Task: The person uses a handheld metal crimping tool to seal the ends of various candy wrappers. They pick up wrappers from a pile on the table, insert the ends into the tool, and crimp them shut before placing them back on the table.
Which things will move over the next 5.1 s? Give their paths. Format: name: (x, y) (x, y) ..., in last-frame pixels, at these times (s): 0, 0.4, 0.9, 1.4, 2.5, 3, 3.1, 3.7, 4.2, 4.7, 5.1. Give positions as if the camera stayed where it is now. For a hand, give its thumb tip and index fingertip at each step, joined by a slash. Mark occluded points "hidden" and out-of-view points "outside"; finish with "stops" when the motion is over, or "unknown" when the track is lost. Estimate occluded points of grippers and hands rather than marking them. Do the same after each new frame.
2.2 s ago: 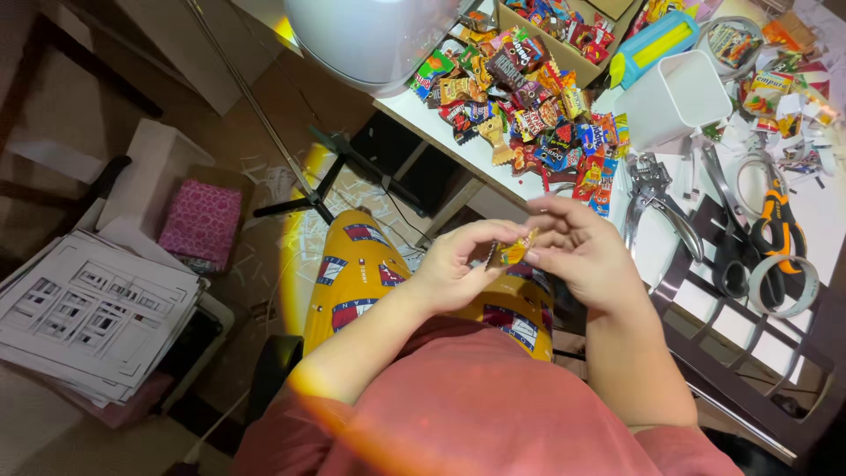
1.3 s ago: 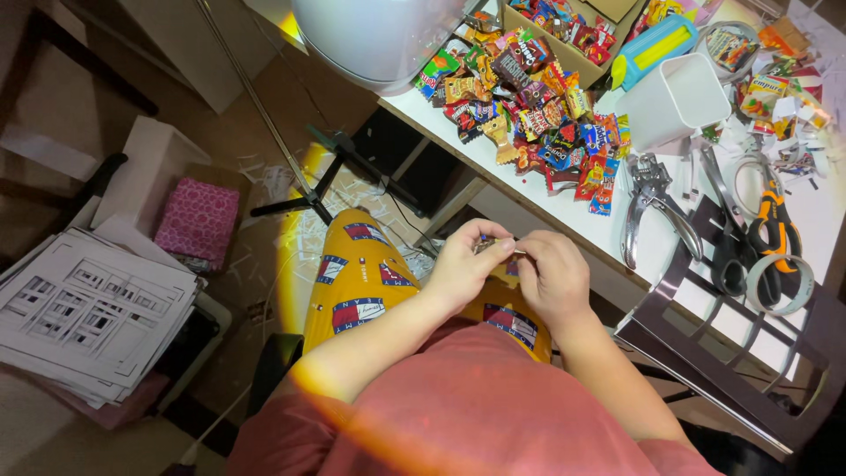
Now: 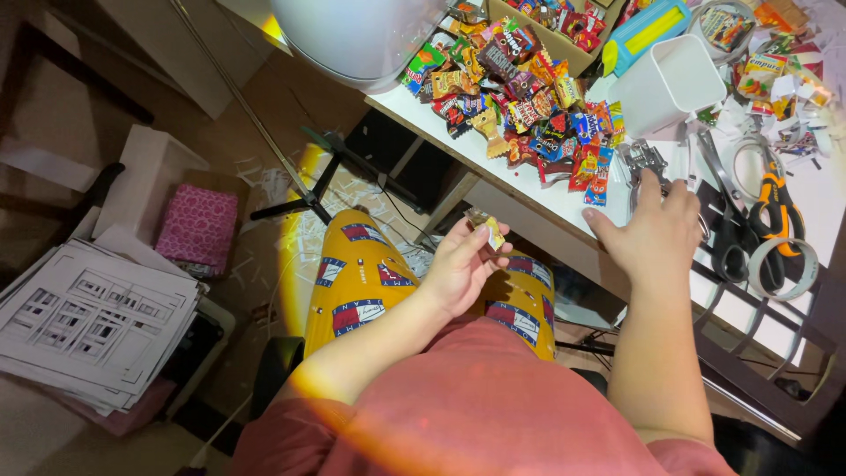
gold and yellow candy wrapper: (486, 229) (481, 228) (487, 224) (475, 211) (478, 219) (475, 226) (474, 226) (477, 230) (476, 229) (481, 235) (483, 235)
metal crimping pliers: (646, 172) (645, 183) (696, 210) (515, 275) (501, 278) (501, 294) (501, 294) (499, 294) (505, 288) stops
left hand: (486, 228)/(493, 223) (479, 227)/(489, 222) (485, 226)/(492, 217) (470, 211)/(481, 202) (474, 219)/(488, 211) (472, 219)/(492, 213) (470, 220)/(491, 214) (475, 226)/(497, 216) (474, 228)/(496, 216) (482, 237)/(501, 224) (481, 233)/(502, 225)
right hand: (588, 213)/(648, 171) (622, 209)/(664, 182) (739, 249)/(659, 196) (596, 304)/(477, 266) (561, 313)/(467, 286) (567, 313)/(478, 317) (565, 313)/(476, 313) (562, 325)/(475, 301) (563, 317)/(479, 293) (560, 322)/(485, 305) (542, 332)/(486, 311)

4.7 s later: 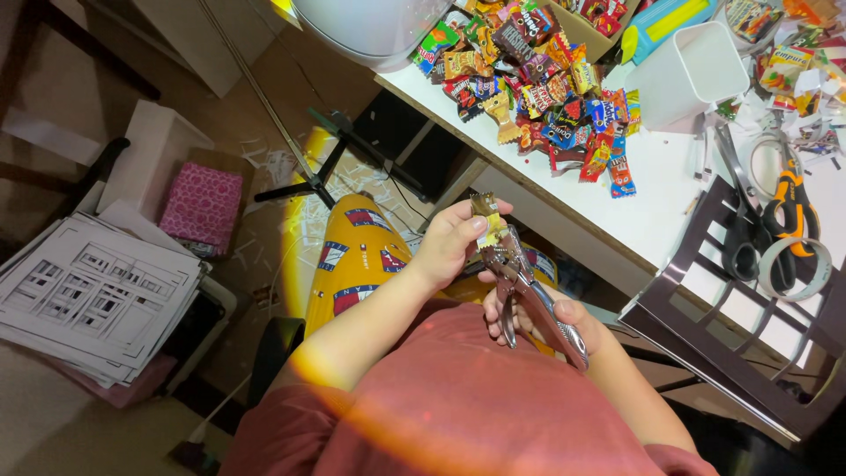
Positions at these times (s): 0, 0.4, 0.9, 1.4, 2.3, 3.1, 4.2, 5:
gold and yellow candy wrapper: (488, 219) (490, 220) (485, 217) (489, 222) (457, 195) (478, 200) (478, 197) (490, 199)
metal crimping pliers: (516, 274) (514, 273) (513, 271) (514, 274) (488, 264) (503, 262) (502, 254) (504, 252)
left hand: (489, 222)/(508, 210) (488, 218)/(510, 211) (483, 218)/(506, 212) (488, 223)/(508, 215) (456, 195)/(477, 183) (475, 194)/(498, 189) (475, 199)/(504, 191) (525, 281)/(526, 237)
right hand: (565, 311)/(489, 291) (546, 320)/(489, 298) (559, 310)/(487, 288) (560, 312)/(486, 289) (521, 328)/(469, 287) (566, 320)/(474, 271) (540, 313)/(498, 289) (483, 319)/(483, 266)

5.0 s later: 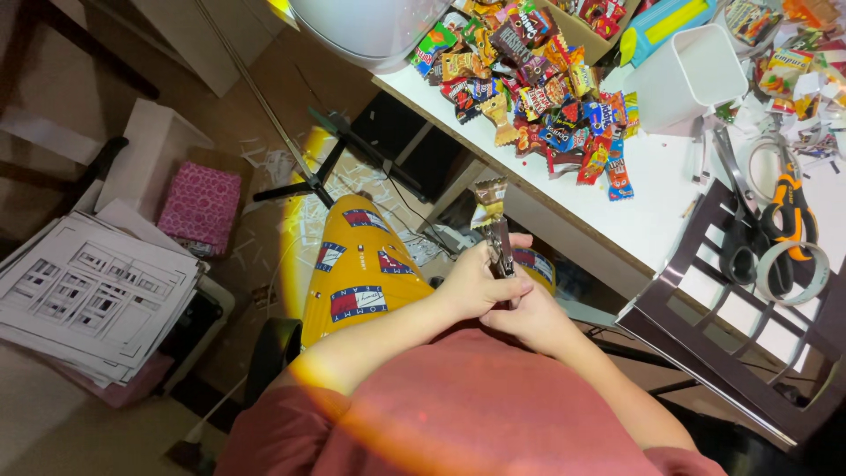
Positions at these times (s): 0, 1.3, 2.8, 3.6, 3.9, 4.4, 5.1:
gold and yellow candy wrapper: (488, 202) (499, 198) hidden (611, 93) hidden hidden hidden
metal crimping pliers: (501, 255) (509, 257) (650, 190) (650, 177) stops
left hand: (522, 285)/(522, 241) (501, 232)/(491, 185) (616, 131)/(602, 107) (584, 169)/(597, 107) (585, 158)/(594, 95) (579, 155)/(585, 93) (574, 153)/(578, 95)
right hand: (479, 322)/(480, 269) (490, 317)/(484, 275) (619, 235)/(688, 191) (624, 119)/(629, 88) outside outside outside

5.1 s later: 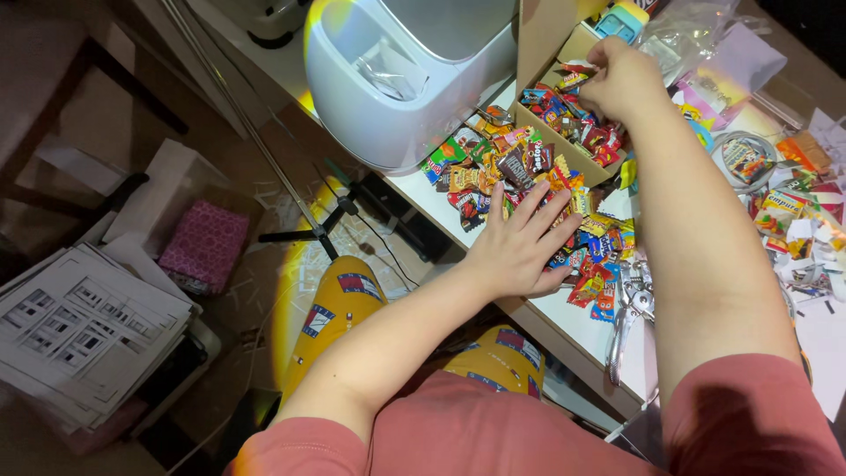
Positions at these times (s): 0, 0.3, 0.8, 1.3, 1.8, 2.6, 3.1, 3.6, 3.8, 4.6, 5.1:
metal crimping pliers: (633, 299) (633, 299) (633, 299) (633, 299) (633, 299) (633, 299) (633, 299) (633, 299) (651, 317) (622, 450) (570, 416)
blue, red and brown candy wrapper: hidden hidden hidden hidden hidden (650, 349) (582, 341) (564, 333) (548, 320) (540, 313) (533, 310)
lime green candy wrapper: (574, 79) (560, 78) (627, 90) (651, 295) (682, 297) (675, 283) stops
red and white candy wrapper: (576, 67) (555, 69) (627, 73) (651, 279) (692, 281) (697, 275) stops
left hand: (568, 266)/(575, 216) (566, 264)/(575, 216) (570, 262)/(575, 217) (565, 260)/(574, 218) (561, 256)/(571, 229) (588, 316)/(606, 281) (583, 358)/(587, 314) (570, 355)/(564, 301) (553, 338)/(551, 297) (543, 332)/(533, 289) (540, 331)/(527, 280)
right hand: (595, 97)/(591, 65) (559, 90)/(554, 56) (616, 108)/(618, 61) (645, 308)/(653, 263) (677, 307)/(691, 262) (628, 353)/(675, 339) (571, 374)/(630, 329) (593, 348)/(662, 303) (605, 351)/(674, 304) outside/(553, 388) outside/(530, 372)

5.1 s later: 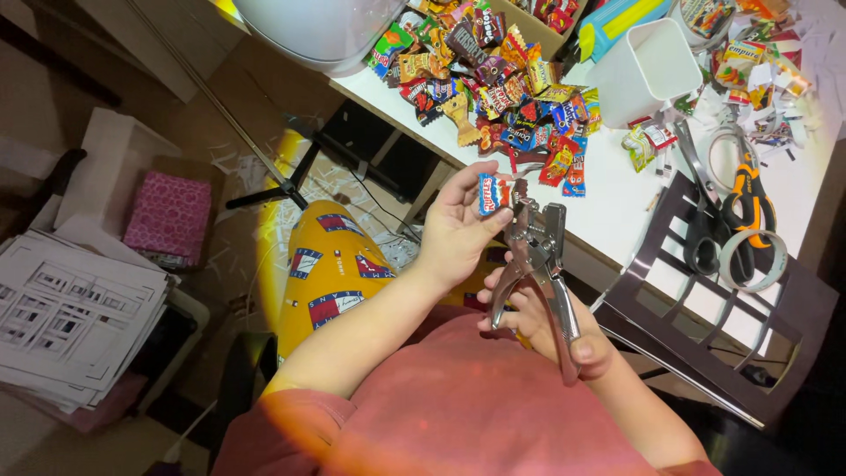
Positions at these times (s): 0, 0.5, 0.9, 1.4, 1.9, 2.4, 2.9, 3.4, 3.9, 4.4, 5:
metal crimping pliers: (538, 254) (528, 246) (540, 245) (545, 246) (544, 239) (545, 243) (549, 238) (549, 238) (641, 196) (617, 183) (618, 180)
blue, red and brown candy wrapper: (501, 194) (492, 202) (503, 210) (502, 213) (499, 205) (507, 204) (507, 217) (515, 215) (469, 180) (487, 197) (471, 187)
left hand: (511, 213)/(492, 167) (505, 219)/(486, 176) (515, 228)/(502, 184) (515, 231)/(502, 190) (512, 220)/(499, 182) (516, 216)/(504, 181) (514, 223)/(506, 194) (513, 221)/(512, 195) (471, 190)/(455, 155) (492, 211)/(477, 176) (471, 193)/(472, 175)
right hand: (584, 367)/(506, 254) (600, 351)/(505, 252) (628, 333)/(515, 249) (632, 344)/(516, 260) (591, 338)/(520, 263) (592, 330)/(527, 256) (617, 316)/(524, 249) (622, 332)/(534, 253) (614, 270)/(667, 198) (595, 234)/(638, 186) (675, 67)/(671, 52)

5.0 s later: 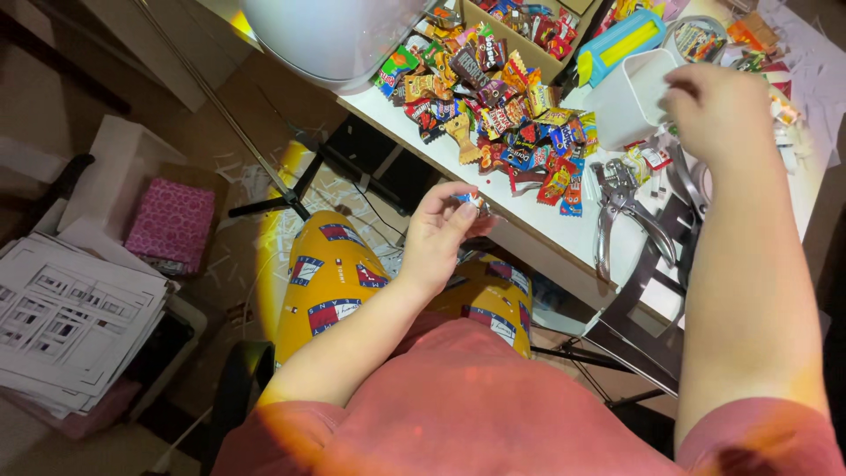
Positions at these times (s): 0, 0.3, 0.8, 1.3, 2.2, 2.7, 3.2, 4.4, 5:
blue, red and brown candy wrapper: (472, 202) (466, 205) (467, 208) (468, 217) (484, 239) (473, 231) (478, 227) (481, 231) (482, 237)
left hand: (472, 208)/(474, 191) (469, 208)/(463, 195) (469, 214)/(460, 194) (476, 226)/(466, 208) (491, 241)/(490, 226) (480, 232)/(473, 214) (495, 246)/(485, 216) (503, 250)/(487, 208) (494, 256)/(490, 217)
right hand: (670, 93)/(666, 79) (628, 128)/(629, 103) (625, 133)/(631, 124) (684, 91)/(682, 82) (509, 234)/(503, 235) (479, 256)/(491, 230) (500, 250)/(496, 251) (511, 254)/(506, 254) (506, 245)/(505, 242)

